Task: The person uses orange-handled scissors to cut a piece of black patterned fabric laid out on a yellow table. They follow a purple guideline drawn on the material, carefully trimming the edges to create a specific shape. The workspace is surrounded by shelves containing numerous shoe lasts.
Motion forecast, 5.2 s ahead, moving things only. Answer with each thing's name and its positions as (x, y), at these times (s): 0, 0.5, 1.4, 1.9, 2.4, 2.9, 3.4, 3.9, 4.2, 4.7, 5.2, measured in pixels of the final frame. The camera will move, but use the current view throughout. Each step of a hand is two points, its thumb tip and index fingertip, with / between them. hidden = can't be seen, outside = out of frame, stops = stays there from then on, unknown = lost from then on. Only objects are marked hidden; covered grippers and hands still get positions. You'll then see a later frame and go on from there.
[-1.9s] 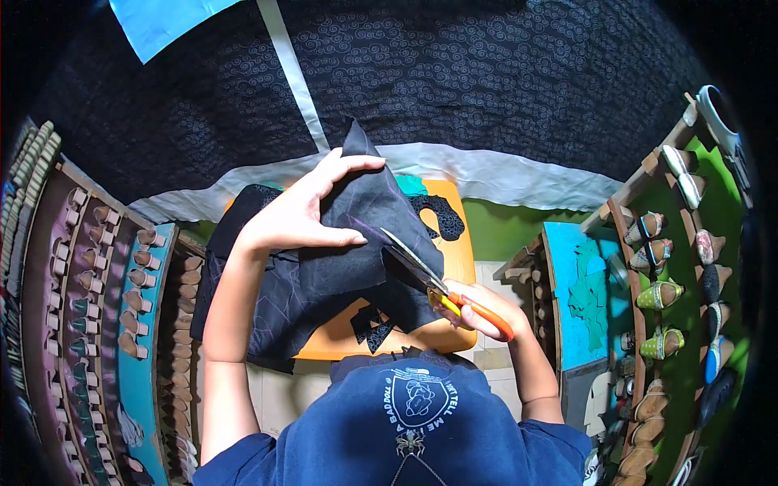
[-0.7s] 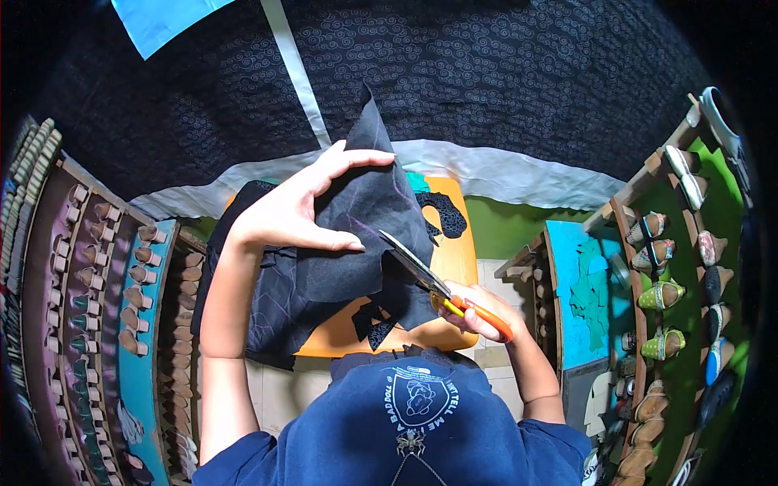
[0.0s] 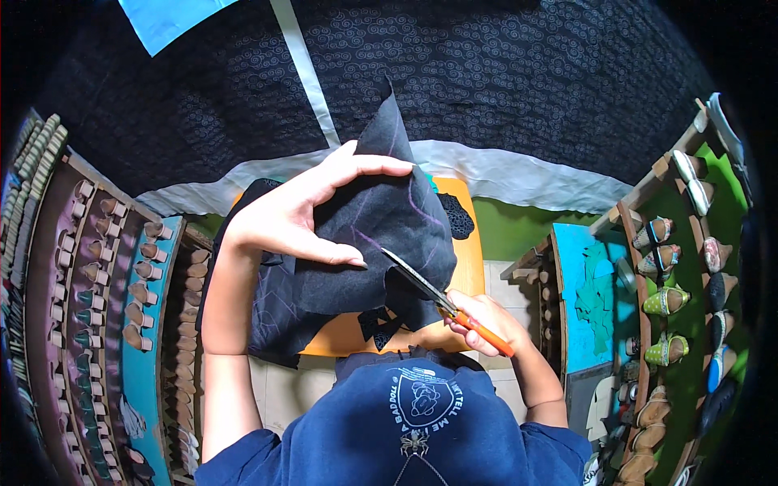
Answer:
black fabric piece with purple guidelines: (385, 224) (389, 224) (396, 221) (396, 221) (395, 223) (394, 225) (393, 227) (397, 227) (398, 226) (398, 230) (403, 230)
left hand: (359, 265)/(399, 173) (367, 265)/(409, 174) (371, 266)/(416, 171) (372, 262)/(421, 176) unknown

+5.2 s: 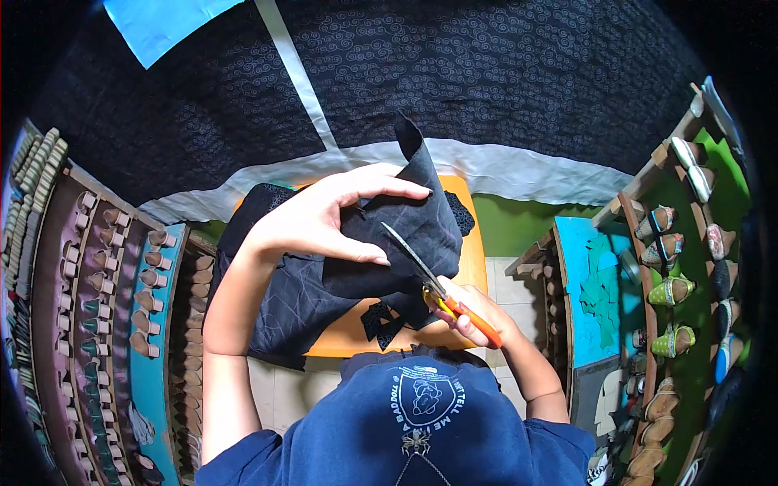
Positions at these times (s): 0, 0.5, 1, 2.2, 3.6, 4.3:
orange-handled scissors: (441, 292) (439, 294) (434, 293) (415, 296) (428, 292) (424, 306)
black fabric piece with purple guidelines: (396, 228) (400, 233) (404, 238) (404, 240) (388, 247) (378, 265)
left hand: (387, 265)/(421, 197) (387, 271)/(421, 205) (388, 275)/(423, 210) (377, 297)/(409, 224) (377, 284)/(371, 246) (359, 268)/(348, 260)
right hand: (449, 322)/(443, 305) (446, 323)/(439, 305) (445, 322)/(436, 307) (427, 328)/(417, 303) (429, 307)/(429, 308) (430, 320)/(440, 296)

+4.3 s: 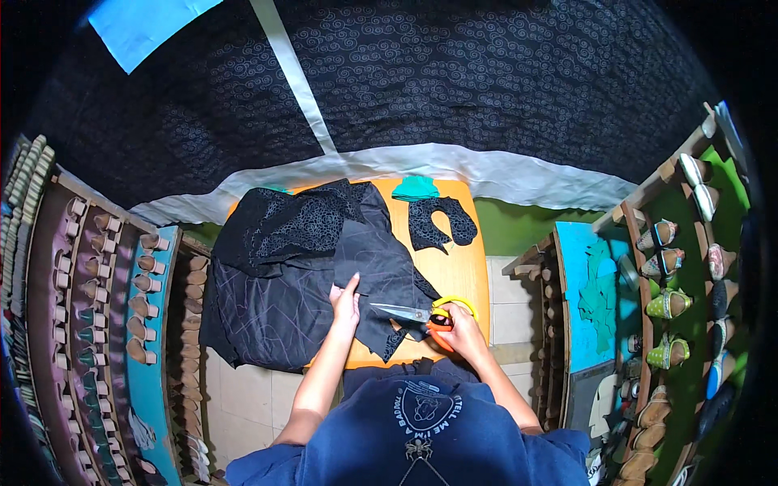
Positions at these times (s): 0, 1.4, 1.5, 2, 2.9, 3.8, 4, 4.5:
orange-handled scissors: (425, 317) (443, 309) (442, 307) (426, 316) stops
black fabric piece with purple guidelines: (377, 272) (347, 260) (339, 256) (336, 252) (343, 257) (341, 256) (343, 257) (341, 264)
left hand: (358, 276)/(346, 267) (339, 291)/(314, 255) (329, 293)/(300, 254) (321, 296)/(288, 247) (326, 295)/(295, 248) (321, 299)/(292, 248) (322, 298)/(290, 249) (327, 304)/(282, 240)
right hand: (431, 331)/(441, 307) (441, 316)/(438, 324) (442, 312)/(437, 320) (426, 331)/(429, 327) (422, 331)/(425, 325) (421, 340)/(432, 330) stops

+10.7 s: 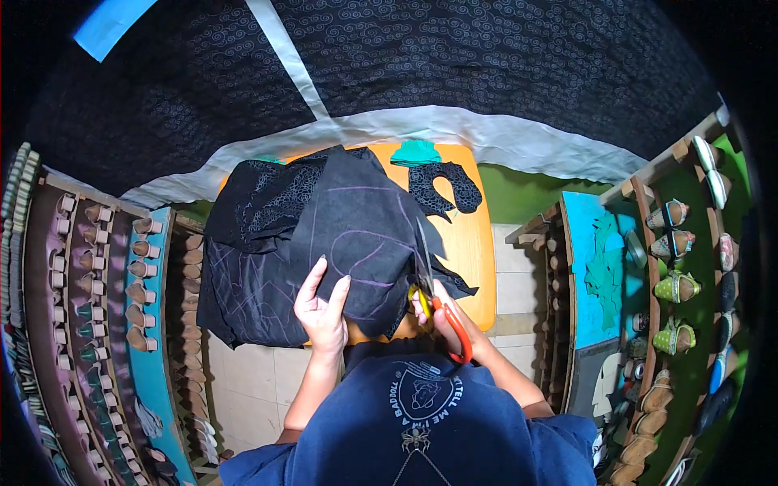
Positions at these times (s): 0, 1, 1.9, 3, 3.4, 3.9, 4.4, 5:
orange-handled scissors: (433, 295) (433, 291) (424, 289) (417, 296) (416, 292) (421, 291) (425, 291) (436, 290)
black fabric piece with purple guidelines: (356, 243) (365, 273) (372, 287) (380, 294) (385, 288) (392, 292) (389, 290) (377, 278)
left hand: (346, 284)/(322, 258) (341, 264)/(317, 244) (380, 287)/(365, 254) (380, 282)/(384, 262) (386, 276)/(390, 255) (394, 279)/(397, 257) (392, 279)/(395, 258) (380, 273)/(380, 250)
right hand: (425, 312)/(422, 301) (430, 309)/(428, 302) (418, 307)/(416, 294) (411, 313)/(412, 298) (411, 311)/(416, 298) (415, 310)/(418, 303) (418, 310)/(425, 300) (432, 311)/(439, 300)

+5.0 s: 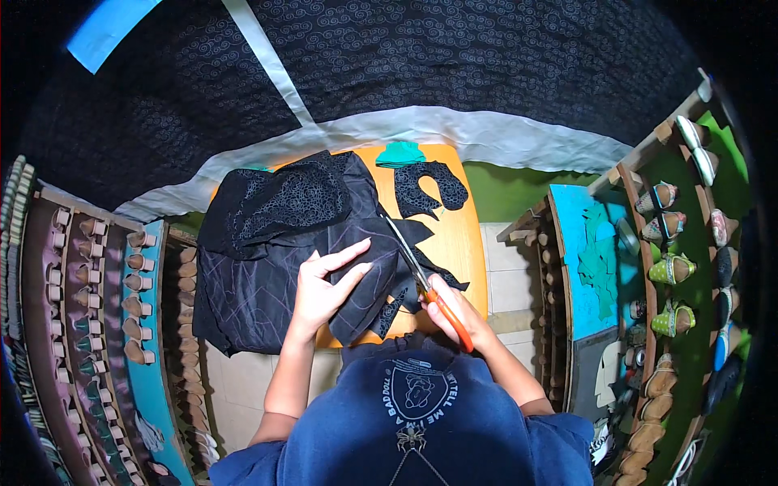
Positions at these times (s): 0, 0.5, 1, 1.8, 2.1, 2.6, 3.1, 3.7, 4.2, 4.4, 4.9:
orange-handled scissors: (425, 286) (430, 289) (435, 287) (441, 292) (441, 290) stops
black fabric piece with purple guidelines: (365, 275) (356, 271) (355, 272) (350, 264) (364, 243) (363, 233) (360, 243) (363, 245) stops
left hand: (367, 269)/(367, 247) (362, 269)/(364, 244) (367, 272)/(376, 248) (357, 262)/(362, 218) (337, 242)/(315, 213) (316, 229)/(323, 225) (348, 255)/(341, 212) (352, 260)/(348, 213) (352, 261)/(348, 213) (353, 262)/(349, 213) (358, 271)/(353, 219)
right hand: (423, 306)/(430, 296) (427, 309)/(437, 301) (435, 308)/(438, 295) (442, 313)/(444, 301) (442, 309)/(435, 292) (445, 304)/(436, 295) (443, 305)/(438, 293) (436, 304)/(438, 292) (439, 307)/(440, 295) (443, 306)/(434, 292) (436, 306)/(435, 290)

